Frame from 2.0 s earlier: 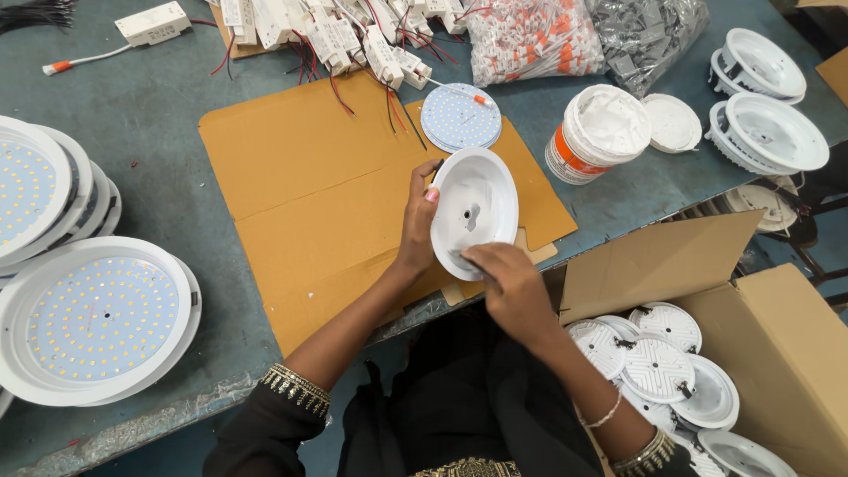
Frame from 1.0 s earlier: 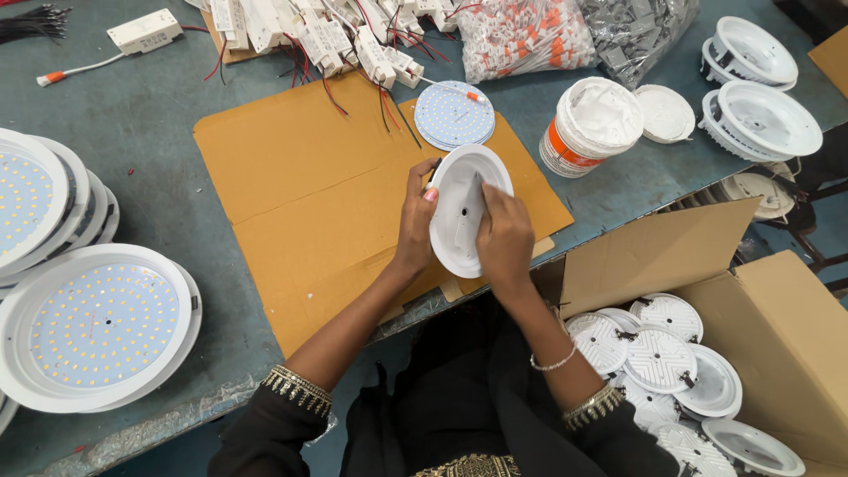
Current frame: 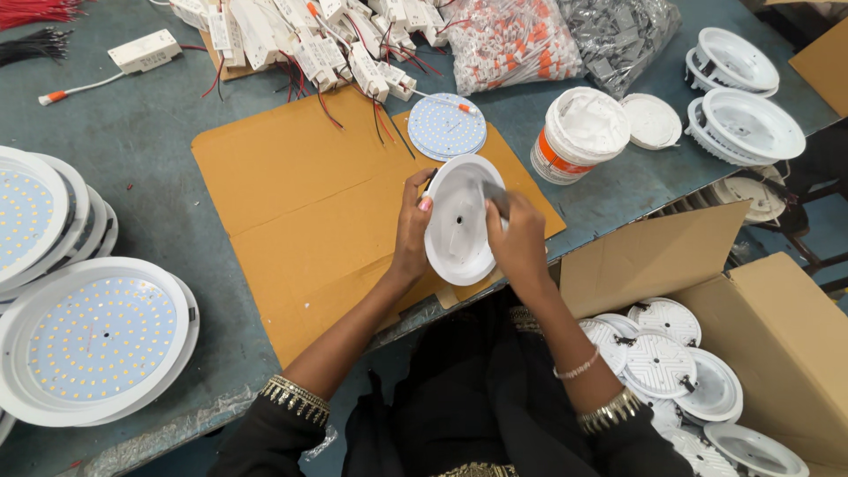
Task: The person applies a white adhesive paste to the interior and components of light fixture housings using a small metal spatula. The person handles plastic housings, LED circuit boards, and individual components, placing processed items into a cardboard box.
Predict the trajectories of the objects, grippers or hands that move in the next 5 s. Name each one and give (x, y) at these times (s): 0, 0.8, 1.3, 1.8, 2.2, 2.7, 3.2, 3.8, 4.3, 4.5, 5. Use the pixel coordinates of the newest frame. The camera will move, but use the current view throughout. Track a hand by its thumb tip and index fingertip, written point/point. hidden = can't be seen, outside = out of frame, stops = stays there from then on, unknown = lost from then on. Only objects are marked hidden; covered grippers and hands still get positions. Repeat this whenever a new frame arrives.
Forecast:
small flat metal spatula: (494, 197) (498, 231) (475, 235) (489, 228) (507, 196) (504, 187) (501, 183) (500, 168) (576, 87) (567, 99) (563, 97)
round LED circuit board: (447, 126) (447, 126) (447, 126) (447, 126) (447, 126) (448, 117) (449, 120) (362, 273) stops
left hand: (425, 201)/(433, 173) (427, 205)/(433, 175) (424, 206)/(427, 177) (402, 175)/(413, 164) (375, 161)/(370, 165) (483, 132)/(431, 77) (487, 119)/(441, 63) (290, 260)/(343, 198) (294, 259)/(342, 206) (294, 258)/(340, 205) (287, 272)/(341, 209)
right hand: (486, 202)/(491, 197) (516, 250)/(498, 223) (471, 245)/(467, 221) (488, 238)/(483, 227) (507, 203)/(503, 193) (508, 191)/(505, 184) (503, 187)/(500, 177) (506, 169)/(500, 164) (575, 93)/(573, 72) (564, 105)/(559, 83) (556, 95)/(563, 66)

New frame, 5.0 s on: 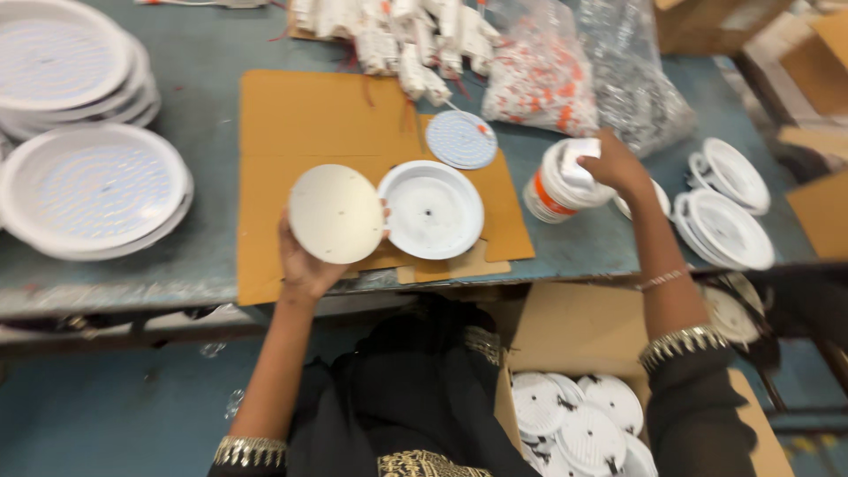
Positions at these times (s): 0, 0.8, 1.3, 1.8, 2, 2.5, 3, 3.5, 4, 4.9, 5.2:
small flat metal spatula: (580, 162) (608, 146) (512, 197) (404, 257) (413, 270) (456, 254) (453, 259) (449, 259) (456, 277) (489, 257) (483, 258)
round LED circuit board: (337, 213) (334, 212) (400, 220) (418, 238) (422, 247) (439, 264) (445, 267) (439, 266) (434, 263) (451, 272) (455, 275)
left hand: (279, 210)/(347, 179) (270, 209)/(349, 173) (338, 212)/(412, 181) (356, 234)/(425, 209) (366, 234)/(432, 216) (404, 238)/(450, 244) (411, 235)/(430, 271) (402, 237)/(451, 237) (390, 237)/(444, 242) (422, 262)/(449, 238) (443, 275)/(451, 237)
right hand: (574, 158)/(588, 135) (616, 144)/(633, 122) (529, 214)/(520, 184) (425, 296)/(405, 260) (440, 308)/(416, 278) (464, 262)/(450, 237) (467, 274)/(450, 247) (456, 270)/(444, 244) (480, 292)/(462, 268) (480, 257)/(482, 253) (473, 260)/(476, 254)

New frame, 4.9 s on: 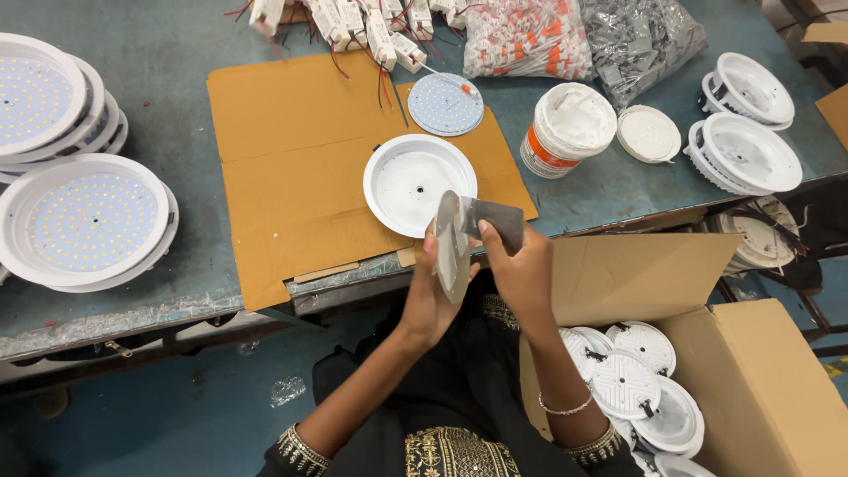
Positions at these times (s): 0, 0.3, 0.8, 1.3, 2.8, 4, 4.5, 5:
white round light housing: (420, 186) (420, 186) (420, 186) (420, 186) (420, 186) (226, 106) (141, 53) (124, 45)
small flat metal spatula: (493, 223) (486, 226) (485, 262) (468, 245) (512, 175) (523, 163) (515, 177) (523, 182)
round LED circuit board: (452, 246) (456, 249) (442, 239) (434, 225) (423, 187) (236, 103) (146, 57) (126, 50)
left hand: (424, 239)/(449, 210) (445, 250)/(451, 208) (420, 237)/(427, 203) (418, 255)/(415, 180) (434, 199)/(441, 165) (215, 114)/(226, 114) (137, 56)/(117, 73) (368, 99)/(380, 100)
right hand: (483, 225)/(485, 220) (475, 229)/(478, 222) (472, 267)/(472, 252) (458, 248)/(463, 232) (510, 179)/(510, 174) (523, 166)/(524, 156) (515, 178)/(514, 174) (527, 182)/(524, 175)

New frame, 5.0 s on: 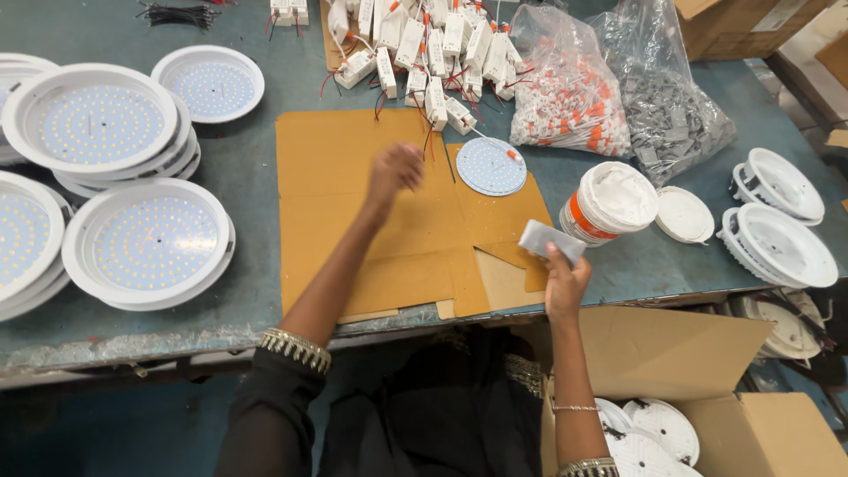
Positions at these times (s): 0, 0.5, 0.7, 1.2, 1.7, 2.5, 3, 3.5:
small flat metal spatula: (551, 244) (517, 229) (502, 213) (461, 188) (462, 184) (454, 185) (444, 186) (446, 189)
left hand: (411, 151)/(423, 153) (506, 241)/(503, 254) (489, 218)/(491, 233) (455, 197)/(463, 208) (453, 190)/(461, 202) (443, 182)/(442, 195) (439, 179)/(434, 191) (440, 182)/(443, 193)
right hand: (555, 244)/(552, 237) (533, 241)/(515, 243) (525, 242)/(510, 235) (340, 461)/(327, 425) (377, 463)/(356, 456) (604, 437)/(602, 443) unknown

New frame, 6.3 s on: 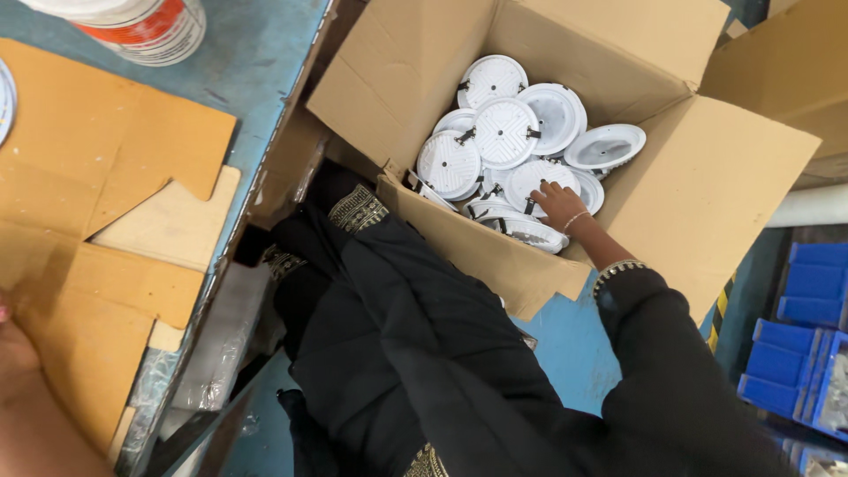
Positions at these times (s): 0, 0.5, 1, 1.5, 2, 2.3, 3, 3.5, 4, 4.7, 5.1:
small flat metal spatula: hidden outside outside outside (70, 156) (163, 156) (176, 188) (209, 198) (208, 130) (187, 122) (183, 131)
white round light housing: (541, 189) (529, 178) (343, 166) (157, 211) (125, 236) (134, 235) (155, 229) (160, 216) (157, 215) (126, 217) (128, 217)
left hand: outside outside outside outside outside/(11, 200) (13, 189)/(83, 199) (86, 188)/(95, 201) (84, 173)/(102, 183) (77, 175)/(86, 150) (54, 177)/(59, 130) (56, 179)/(88, 150)
right hand: (539, 222)/(529, 193) (541, 171)/(549, 152) (379, 115)/(380, 129) (138, 139)/(150, 124) (77, 168)/(85, 164) (162, 169)/(152, 143) (234, 192)/(183, 187) (255, 202)/(214, 195) (216, 132)/(208, 122) (198, 121)/(175, 99) (195, 129)/(176, 118)

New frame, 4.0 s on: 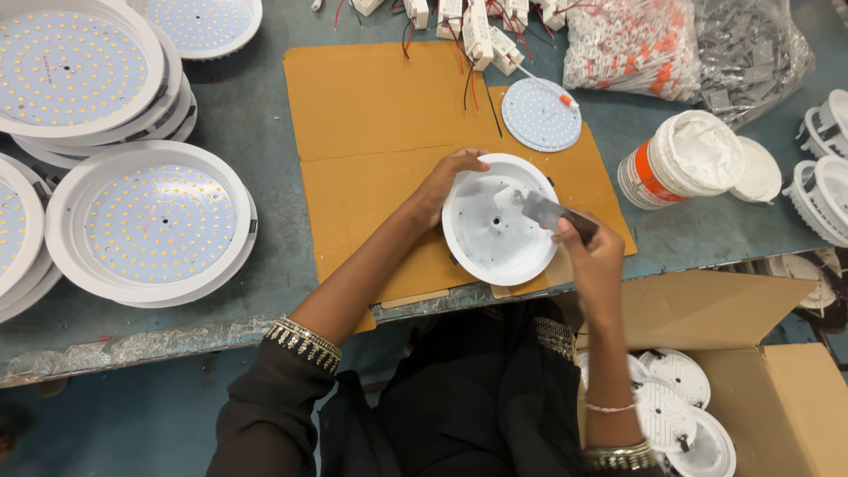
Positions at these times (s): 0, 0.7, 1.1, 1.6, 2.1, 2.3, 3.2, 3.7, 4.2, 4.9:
small flat metal spatula: (556, 217) (556, 205) (545, 203) (533, 207) (528, 207) (524, 210) (527, 207) (522, 211) (527, 215) (542, 221)
white round light housing: (501, 220) (502, 209) (495, 207) (490, 208) (488, 208) (487, 209) (489, 206) (484, 197) (477, 196) (480, 203)
left hand: (482, 163)/(491, 157) (485, 157)/(502, 144) (478, 156)/(492, 159) (475, 161)/(488, 156) (471, 164)/(484, 157) (469, 165)/(483, 158) (457, 141)/(480, 147) (441, 134)/(464, 138) (439, 129)/(460, 142) (449, 152)/(470, 158)
right hand: (561, 223)/(559, 214) (565, 212)/(566, 193) (554, 210)/(549, 196) (541, 212)/(535, 200) (541, 212)/(531, 202) (536, 214)/(528, 203) (536, 210)/(529, 204) (531, 213)/(523, 207) (538, 218)/(532, 210) (549, 225)/(546, 217)

